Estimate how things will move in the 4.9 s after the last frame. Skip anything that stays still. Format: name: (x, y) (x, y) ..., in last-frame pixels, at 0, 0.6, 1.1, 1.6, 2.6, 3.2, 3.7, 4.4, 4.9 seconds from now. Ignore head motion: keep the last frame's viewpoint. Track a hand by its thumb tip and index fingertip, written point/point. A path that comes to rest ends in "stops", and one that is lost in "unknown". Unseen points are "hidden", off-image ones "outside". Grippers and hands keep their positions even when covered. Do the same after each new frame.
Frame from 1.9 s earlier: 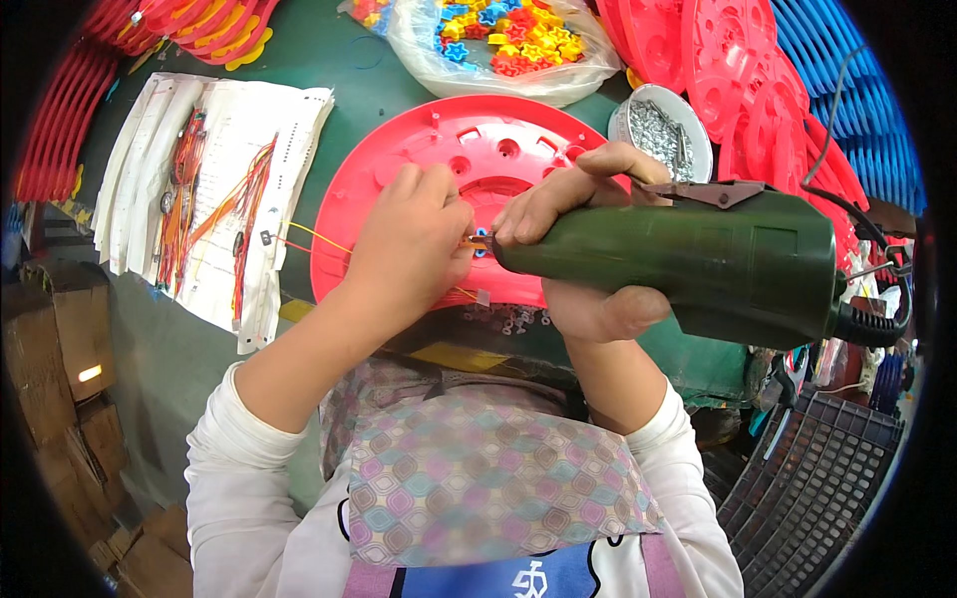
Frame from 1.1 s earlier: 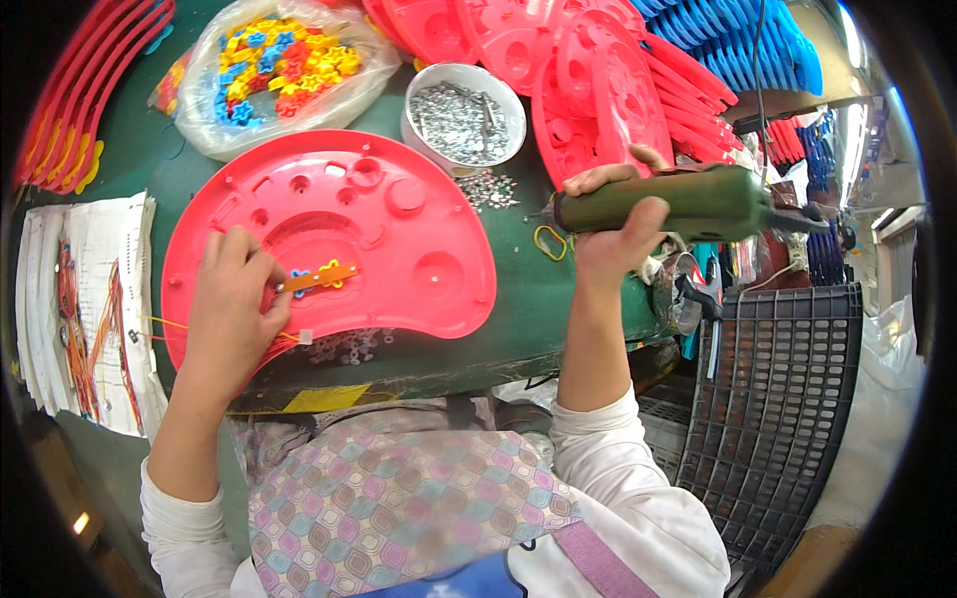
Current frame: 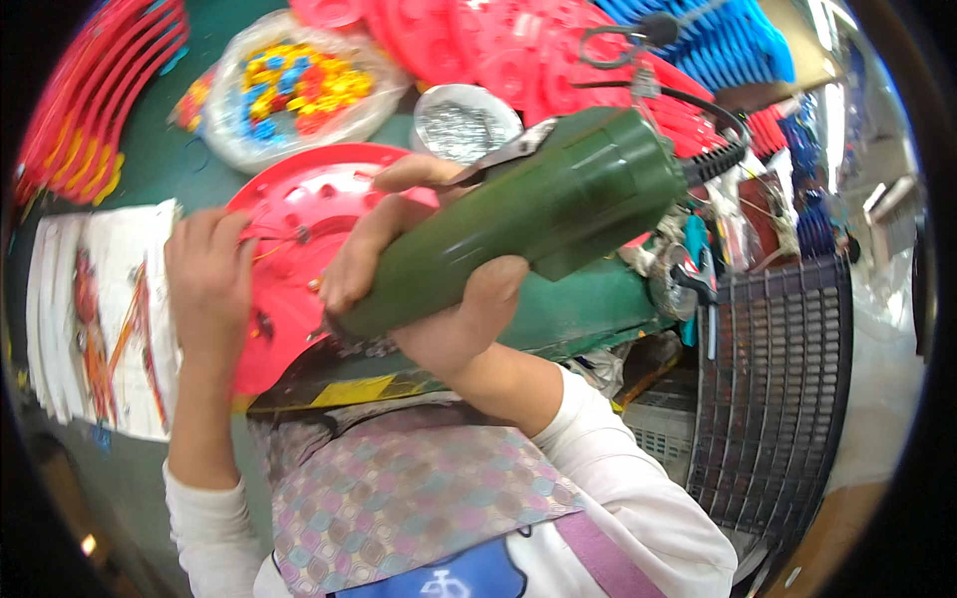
green electric screwdriver: (516, 217) (362, 284) (310, 310) (321, 317) (326, 226) (605, 228) (613, 216) (610, 138) (620, 144)
wire harness with small speaker and circuit board: (272, 247) (284, 304) (279, 307) (263, 269) (278, 264) (361, 246) (355, 250) (367, 272) (339, 285)
left hand: (241, 239)/(238, 220) (282, 344)/(264, 330) (267, 343)/(250, 338) (246, 289)/(232, 278) (251, 296)/(244, 275) (386, 187)/(385, 164) (386, 188)/(393, 175) (410, 203)/(420, 184) (454, 180)/(457, 168)
right hand: (539, 272)/(371, 163) (464, 349)/(300, 185) (388, 431)/(255, 213) (380, 386)/(260, 215) (358, 246)/(267, 171) (683, 245)/(586, 142) (673, 231)/(586, 150) (620, 125)/(579, 94) (644, 148)/(585, 97)

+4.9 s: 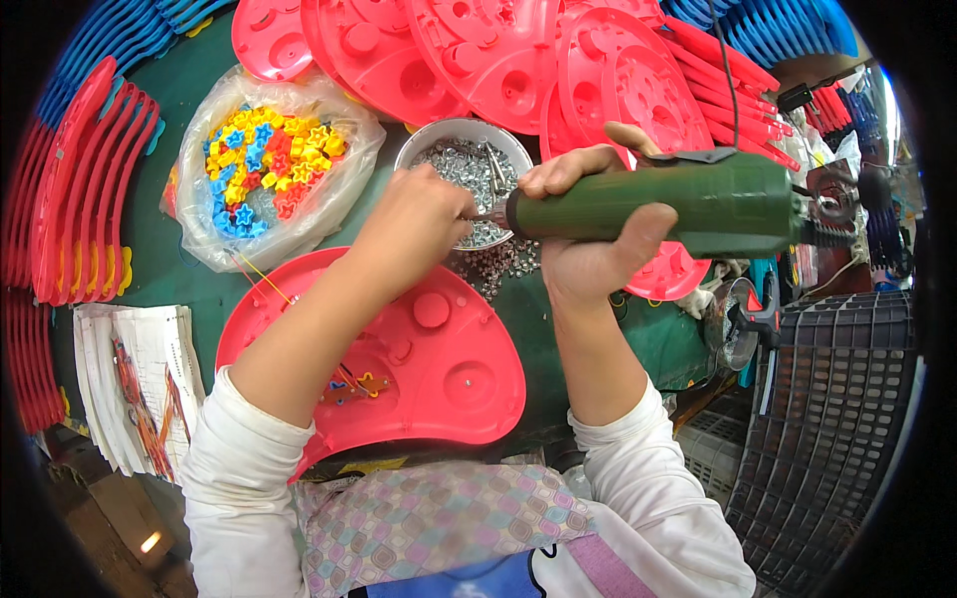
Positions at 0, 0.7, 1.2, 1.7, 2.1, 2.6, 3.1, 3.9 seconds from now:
green electric screwdriver: (655, 205) (595, 274) (586, 271) (571, 249) (533, 206) (529, 260) (522, 264) (503, 283)
wire harness with small speaker and circuit board: (344, 371) (362, 360) (369, 362) (372, 362) (374, 362) (369, 364) (373, 358) (377, 355)
left hand: (460, 234)/(462, 217) (396, 304)/(379, 289) (397, 301)/(388, 286) (396, 299)/(388, 287) (395, 297)/(389, 286) (375, 313)/(370, 279) (372, 310)/(355, 266) (374, 317)/(357, 300)
right hand: (688, 223)/(605, 121) (691, 334)/(550, 151) (658, 325)/(523, 154) (622, 275)/(504, 166) (496, 272)/(415, 150) (635, 313)/(450, 137) (644, 323)/(469, 149) (569, 389)/(449, 181)

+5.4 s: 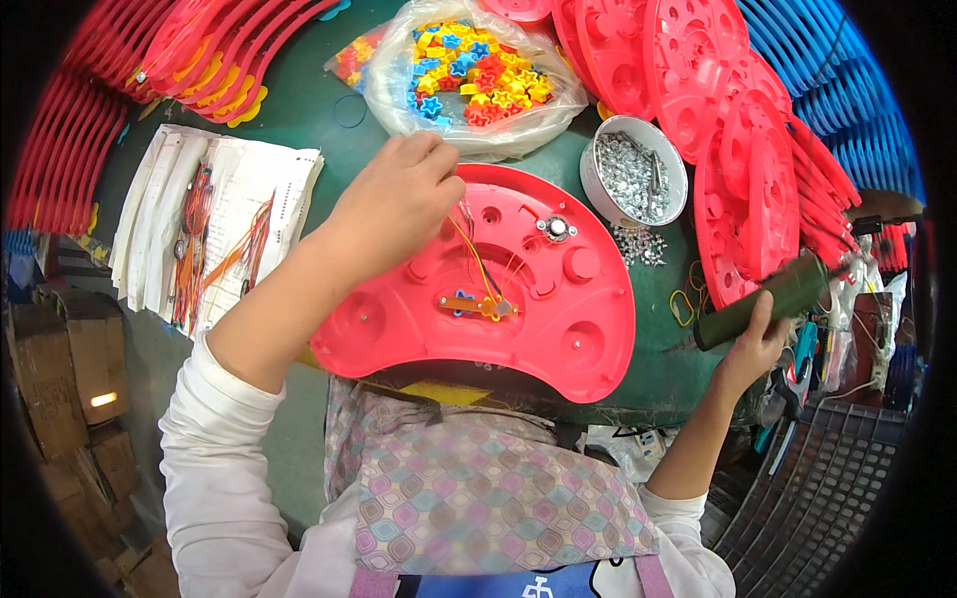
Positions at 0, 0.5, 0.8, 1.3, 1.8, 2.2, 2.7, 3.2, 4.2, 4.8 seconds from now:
green electric screwdriver: (760, 302) (741, 257) stops
red plastic tray with circuit board: (478, 274) (478, 274) (478, 274) (478, 274) (478, 274) (478, 274) (478, 274) (478, 274) (478, 274) (418, 168)
wire harness with small speaker and circuit board: (481, 262) (464, 276) (466, 277) (460, 270) (462, 273) (479, 264) (490, 263) (489, 268) (493, 275) (404, 179)
left hand: (437, 202)/(445, 195) (451, 257)/(436, 275) (472, 249)/(470, 276) (446, 252)/(441, 225) (442, 263)/(429, 219) (441, 248)/(437, 242) (474, 254)/(474, 220) (477, 249)/(484, 213) (479, 245)/(490, 218) (215, 205)/(219, 179)
right hand: (765, 295)/(772, 290) (488, 280)/(483, 268) (497, 253)/(474, 227) (476, 239)/(467, 224) (462, 237)/(458, 229) (512, 215)/(507, 202) (511, 225)/(507, 210) (520, 223)/(512, 218) (529, 252)/(534, 244) (618, 145)/(621, 120)

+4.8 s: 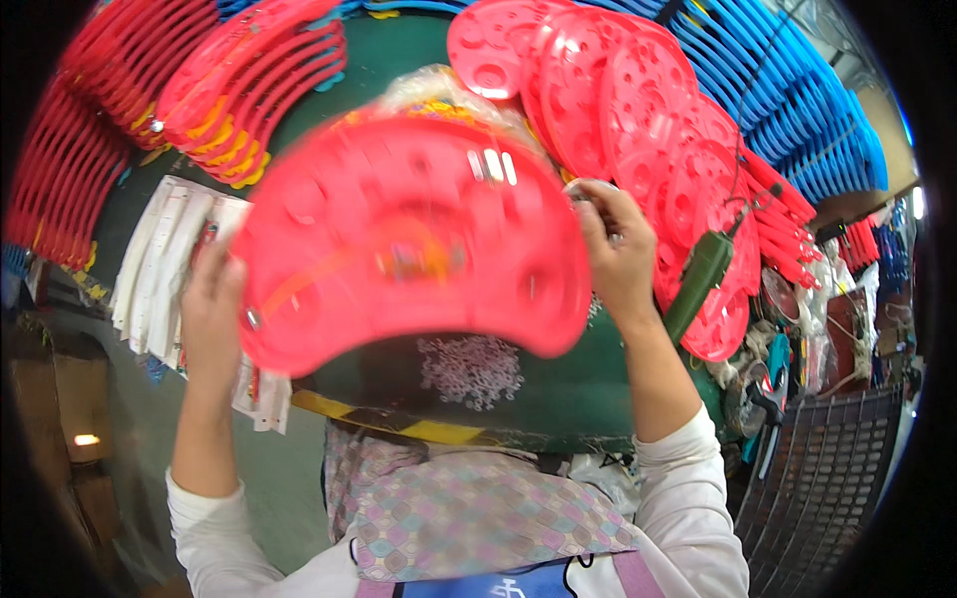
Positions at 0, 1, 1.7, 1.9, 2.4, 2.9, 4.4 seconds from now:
red plastic tray with circuit board: (414, 236) (251, 27) (217, 45) stops
wire harness with small speaker and circuit board: (407, 247) (253, 6) (231, 28) stops
red plastic tray with star holes: (646, 112) (653, 105) (637, 80) (485, 69) (405, 100) (423, 102) (423, 102)
yellow plastic flower: hidden hidden hidden hidden (546, 145) (542, 139) (533, 316)
left hand: (233, 259)/(233, 235) (251, 73)/(253, 22) (424, 87)/(410, 50) (408, 102)/(416, 80) (330, 111)/(330, 99) (419, 127)/(433, 78) (548, 333)/(542, 287)
right hand: (580, 208)/(582, 186) (596, 171)/(623, 146) (559, 141)/(567, 131) (508, 181)/(515, 167) (565, 182)/(577, 183) (549, 162)/(561, 154) unknown

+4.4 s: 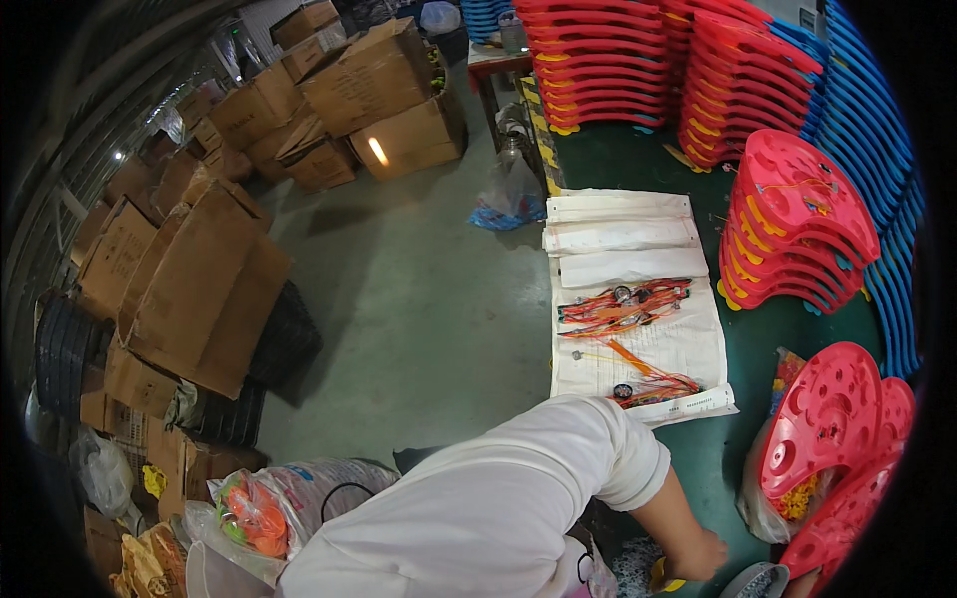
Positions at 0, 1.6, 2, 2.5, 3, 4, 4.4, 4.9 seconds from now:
red plastic tray with star holes: (822, 411) (822, 411) (799, 358) (712, 536) (677, 542) (680, 538) (689, 544) (689, 544)
yellow plastic flower: (665, 576) (639, 488) (639, 488) hidden hidden hidden hidden hidden
left hand: (652, 593)/(690, 571) (770, 454)/(755, 470) (715, 408)/(719, 421) (643, 441)/(668, 411) (629, 460)/(646, 437) (623, 523)/(661, 514) (703, 516)/(711, 500) (767, 448)/(768, 445)

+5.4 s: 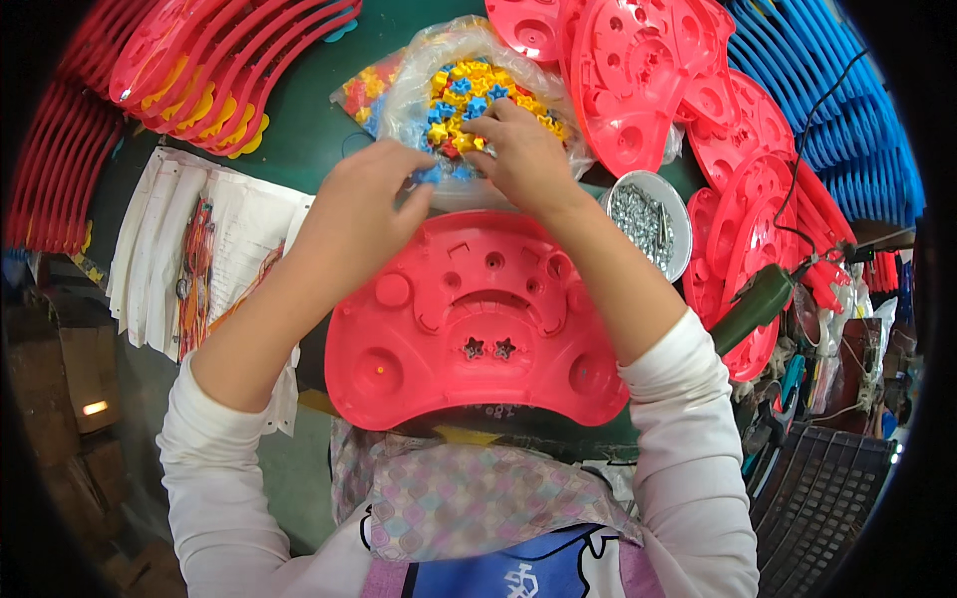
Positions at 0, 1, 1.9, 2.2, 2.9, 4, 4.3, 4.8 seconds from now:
small blue star button: (428, 175) (475, 341) stops
small yellow star button: (471, 142) (498, 340) stops
left hand: (421, 188)/(424, 172) (468, 350)/(468, 328) (482, 437)/(486, 426) (487, 424)/(488, 416) (470, 358)/(475, 349) (457, 339)/(459, 330) (453, 337)/(456, 327) (462, 328)/(457, 321)
right hand: (469, 160)/(468, 133) (505, 346)/(504, 331) (524, 416)/(524, 406) (545, 392)/(552, 383) (508, 336)/(507, 324) (499, 390)/(511, 376) (491, 393)/(504, 378) (498, 388)/(507, 374)

